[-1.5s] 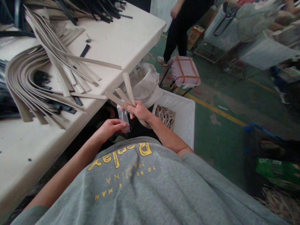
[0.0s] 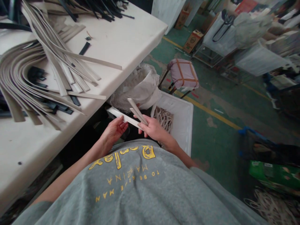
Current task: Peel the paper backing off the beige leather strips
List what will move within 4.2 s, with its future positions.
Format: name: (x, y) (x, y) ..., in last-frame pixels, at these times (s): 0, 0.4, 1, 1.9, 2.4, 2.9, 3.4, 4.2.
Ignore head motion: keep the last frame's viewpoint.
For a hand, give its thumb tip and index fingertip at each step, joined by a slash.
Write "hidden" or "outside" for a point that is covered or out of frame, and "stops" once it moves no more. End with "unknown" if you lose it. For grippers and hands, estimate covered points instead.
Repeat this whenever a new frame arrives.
beige leather strip: (130, 121) (131, 123) (137, 126) (132, 125) (131, 121) (132, 115) (146, 136) (139, 141)
beige leather strip: (135, 113) (130, 117) (144, 119) (141, 123) (142, 128) (139, 121) (185, 129) (174, 90)
beige leather strip: (136, 109) (128, 112) (143, 111) (137, 116) (143, 119) (135, 130) (188, 120) (178, 79)
translucent strip sleeve: (115, 113) (118, 114) (127, 121) (118, 116) (122, 115) (129, 113) (140, 127) (142, 126)
left hand: (123, 116)/(122, 117) (126, 118)/(126, 120) (131, 122)/(131, 123) (119, 116)/(120, 116) (122, 115)/(124, 114) (131, 115)/(132, 115) (124, 104)/(128, 103) (144, 125)/(145, 125)
right hand: (138, 124)/(133, 117) (138, 124)/(132, 116) (141, 127)/(137, 120) (140, 129)/(135, 121) (135, 134)/(133, 127) (137, 121)/(130, 118) (172, 137)/(167, 142) (161, 94)/(158, 98)

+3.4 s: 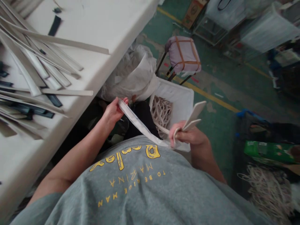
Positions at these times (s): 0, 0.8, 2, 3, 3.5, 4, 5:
beige leather strip: (146, 133) (138, 139) (210, 107) hidden hidden hidden hidden
beige leather strip: (192, 124) (176, 75) (295, 101) (124, 70) (129, 81) (153, 94) (151, 104)
beige leather strip: (195, 114) (181, 60) outside (128, 63) (128, 70) (156, 83) (148, 96)
translucent strip sleeve: (138, 124) (140, 122) (193, 113) hidden hidden hidden hidden
translucent strip sleeve: hidden hidden hidden hidden hidden (140, 98) (128, 99)
left hand: (118, 97)/(123, 96) (143, 121)/(144, 119) (136, 123)/(133, 116) (126, 124)/(125, 119) (126, 119)/(127, 119) (127, 145)/(129, 143) (131, 97)/(129, 95)
right hand: (177, 136)/(170, 139) (161, 82)/(157, 88) (258, 87)/(230, 87) (123, 81)/(121, 75) (126, 89)/(124, 89) (145, 102)/(143, 102) (148, 109)/(145, 111)

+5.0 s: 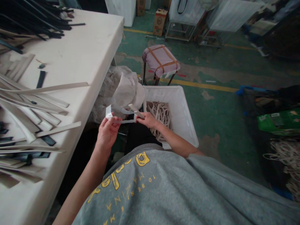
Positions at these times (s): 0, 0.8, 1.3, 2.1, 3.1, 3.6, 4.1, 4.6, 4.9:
beige leather strip: (139, 114) (135, 114) (132, 113) (129, 133) (130, 142) (128, 144) (124, 146) (122, 145) (124, 142)
beige leather strip: (134, 109) (133, 106) (129, 102) (136, 139) (137, 133) (138, 135) (125, 140) (121, 139) (127, 133)
translucent strip sleeve: (115, 118) (128, 126) (125, 125) (117, 116) (113, 139) (108, 143) (110, 142) (111, 143) (108, 142)
left hand: (113, 117)/(112, 115) (129, 133)/(133, 132) (130, 129)/(129, 130) (117, 116)/(120, 117) (120, 141)/(120, 141) (120, 143)/(120, 144) (121, 143)/(121, 144) (119, 143)/(118, 143) (114, 142)/(114, 141)
right hand: (137, 120)/(136, 122) (125, 123)/(132, 126) (127, 120)/(129, 125) (132, 144)/(139, 152) (136, 140)/(138, 143) (139, 143)/(145, 146) (131, 145)/(137, 149) (126, 144)/(131, 147) (131, 138)/(135, 142)

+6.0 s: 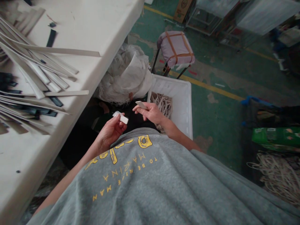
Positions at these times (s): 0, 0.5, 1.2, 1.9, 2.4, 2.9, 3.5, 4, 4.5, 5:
beige leather strip: (124, 119) (130, 117) (136, 130) (140, 114) (149, 97) (165, 105) hidden hidden hidden hidden
beige leather strip: (141, 105) (144, 120) (175, 85) (142, 76) (193, 74) (163, 92) (139, 106) (120, 109) (131, 101) (138, 98)
translucent strip sleeve: (117, 114) (127, 115) (134, 127) (141, 117) (143, 106) (164, 108) hidden hidden hidden hidden
left hand: (119, 115)/(122, 115) (127, 115)/(131, 113) (134, 108)/(134, 106) (142, 92)/(142, 93) (143, 115)/(144, 110) (131, 119)/(129, 114) (136, 112)/(138, 107) (109, 101)/(116, 103) (87, 106)/(93, 105) (117, 82)/(116, 78)
right hand: (133, 111)/(131, 112) (135, 121)/(132, 121) (161, 90)/(156, 95) (135, 81)/(131, 86) (179, 69)/(165, 76) unknown

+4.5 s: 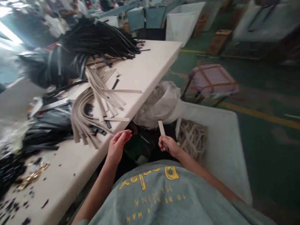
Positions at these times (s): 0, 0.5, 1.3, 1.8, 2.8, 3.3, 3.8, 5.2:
beige leather strip: (162, 131) (169, 128) (171, 127) (175, 125) (175, 124) (165, 120) (178, 116) (170, 103)
translucent strip sleeve: hidden hidden (152, 125) (153, 134) (159, 116) (166, 110) (168, 124) (158, 132)
left hand: (128, 132)/(132, 131) (151, 111)/(151, 107) (148, 123)/(148, 124) (150, 139)/(151, 137) (153, 104)/(155, 103) (163, 105)/(163, 106) unknown
right hand: (159, 137)/(161, 144) (163, 132)/(162, 136) (165, 130)/(163, 134) (162, 129)/(160, 132) (163, 139)/(160, 135) (156, 130)/(158, 129) (167, 126)/(165, 133) (162, 107)/(160, 115)

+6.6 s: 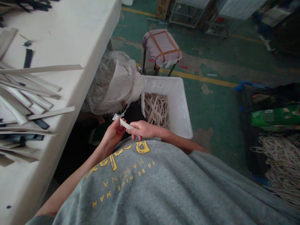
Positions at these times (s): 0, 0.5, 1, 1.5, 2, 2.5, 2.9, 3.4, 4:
beige leather strip: (127, 126) (108, 134) (115, 131) (116, 131) (122, 130) (128, 131) (132, 125) (119, 128) (133, 134)
translucent strip sleeve: (117, 117) (94, 135) (96, 134) (99, 134) (106, 131) (110, 128) (112, 128) (110, 127) (133, 134)
left hand: (118, 119)/(120, 119) (103, 135)/(104, 133) (105, 132)/(105, 132) (106, 132)/(106, 132) (112, 130)/(112, 129) (112, 127)/(113, 126) (116, 126)/(117, 126) (121, 128)/(121, 128) (107, 119)/(108, 116)
right hand: (128, 132)/(127, 135) (114, 135)/(107, 127) (120, 131)/(110, 122) (121, 130)/(112, 123) (128, 128)/(121, 121) (143, 144)/(137, 135) (136, 128)/(136, 126) (120, 129)/(118, 131) (156, 109)/(163, 116)

